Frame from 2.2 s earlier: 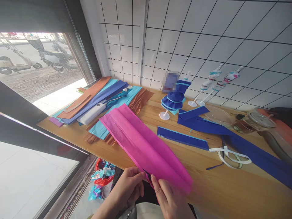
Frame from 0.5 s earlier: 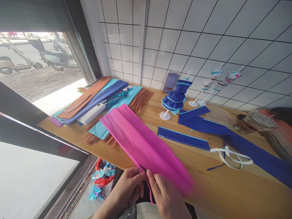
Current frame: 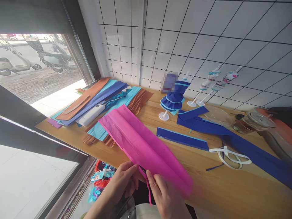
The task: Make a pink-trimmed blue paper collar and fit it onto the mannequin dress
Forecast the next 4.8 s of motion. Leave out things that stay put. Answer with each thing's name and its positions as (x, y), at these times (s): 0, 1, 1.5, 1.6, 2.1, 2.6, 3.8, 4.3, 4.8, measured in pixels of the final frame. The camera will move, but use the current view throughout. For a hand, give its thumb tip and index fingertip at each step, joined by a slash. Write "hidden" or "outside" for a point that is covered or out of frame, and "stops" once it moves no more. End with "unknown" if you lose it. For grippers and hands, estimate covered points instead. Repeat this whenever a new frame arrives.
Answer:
black and yellow thread snips: (145, 172) (142, 168) (142, 169) (142, 169) (144, 169) (138, 162) (137, 162) stops
narrow pink paper strip: (149, 190) (148, 190) (148, 191) (149, 191) (147, 186) hidden (139, 184) stops
left hand: (141, 162)/(140, 172) (140, 163)/(138, 173) (139, 163)/(137, 175) (139, 163)/(138, 174) (138, 163)/(139, 173) (139, 163)/(137, 174) (135, 157)/(134, 167) (135, 158)/(133, 169) (134, 158)/(132, 168)
right hand: (158, 185)/(148, 171) (154, 182)/(145, 168) (154, 182)/(144, 169) (154, 181)/(145, 168) (158, 181)/(147, 168) (151, 174)/(141, 161) stops

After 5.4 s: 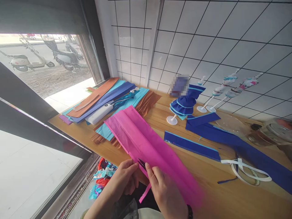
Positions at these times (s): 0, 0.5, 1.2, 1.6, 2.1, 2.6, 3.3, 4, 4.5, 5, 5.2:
large pink paper sheet: (150, 153) (150, 154) (149, 155) (149, 155) (149, 154) (149, 154) (149, 154) (146, 145) stops
black and yellow thread snips: (143, 165) (139, 162) (139, 163) (138, 163) (135, 160) (134, 159) (133, 159) (181, 183) outside outside outside
narrow pink paper strip: (148, 189) (145, 190) (144, 191) (144, 192) (139, 185) (137, 184) (137, 182) (137, 170) (169, 178) (216, 189) (246, 209)
left hand: (141, 162)/(139, 170) (141, 163)/(140, 171) (140, 163)/(139, 172) (136, 157)/(135, 165) (136, 157)/(133, 167) (136, 158)/(133, 167) (135, 159)/(134, 167) (137, 161)/(136, 165) unknown
right hand: (158, 177)/(147, 164) (152, 174)/(142, 161) (153, 176)/(142, 162) (153, 174)/(141, 162) (148, 171)/(139, 159) (147, 171)/(138, 159) (146, 170)/(136, 158) (172, 188)/(169, 168) outside/(288, 211) (271, 197)/(253, 179) (253, 199)/(232, 172)

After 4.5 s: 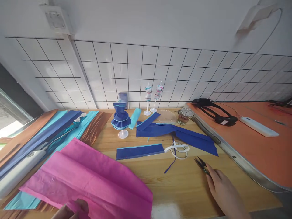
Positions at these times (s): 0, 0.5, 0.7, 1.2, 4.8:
large pink paper sheet: (91, 182) (91, 182) (91, 182) (91, 182) (65, 157)
black and yellow thread snips: (205, 169) (212, 171) stops
narrow pink paper strip: (100, 216) (134, 198) (155, 200) (154, 184) hidden
right hand: (207, 175)/(204, 166) (178, 171)/(172, 161) (155, 187)/(147, 170) (166, 164)/(162, 154) unknown

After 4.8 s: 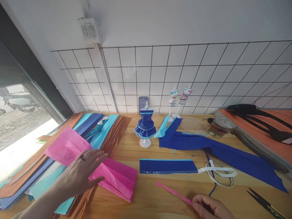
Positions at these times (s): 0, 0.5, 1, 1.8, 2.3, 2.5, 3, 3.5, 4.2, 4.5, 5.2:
large pink paper sheet: (91, 162) (94, 161) (83, 160) (94, 160) stops
narrow pink paper strip: hidden hidden (174, 196) (161, 180) (156, 173) (157, 173) (158, 172) stops
left hand: (100, 175)/(106, 155) (111, 164)/(115, 156) (119, 158)/(122, 154) (148, 179)/(149, 184) (143, 173)/(139, 176) (142, 175)/(137, 176) (140, 173)/(138, 175) (139, 173)/(137, 176) (140, 171)/(137, 174) stops

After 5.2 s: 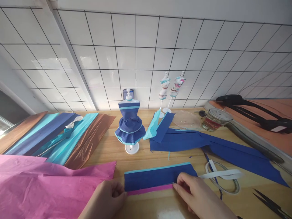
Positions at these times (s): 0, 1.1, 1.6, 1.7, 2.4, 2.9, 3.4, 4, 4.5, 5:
narrow pink paper strip: (151, 190) (151, 188) (151, 189) (151, 189) (152, 188) (152, 188) (160, 187) (159, 188) (154, 189) (156, 188)
right hand: (177, 183)/(183, 194) (177, 180)/(182, 190) (178, 181)/(182, 191) (178, 181)/(182, 191) (178, 181)/(181, 190) (178, 182)/(181, 191) (179, 182)/(182, 190) (180, 182)/(181, 190) (182, 182)/(182, 190) (185, 179)/(188, 189)

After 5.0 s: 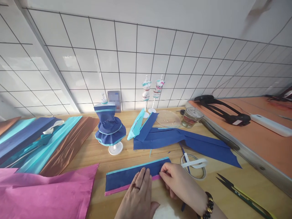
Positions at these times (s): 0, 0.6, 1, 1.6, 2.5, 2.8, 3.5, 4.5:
right hand: (162, 172)/(163, 181) (173, 172)/(178, 182) (174, 169)/(174, 179) (176, 168)/(177, 177) (176, 168)/(178, 176) (176, 168)/(179, 175) (179, 168)/(177, 169) (172, 172)/(166, 170)

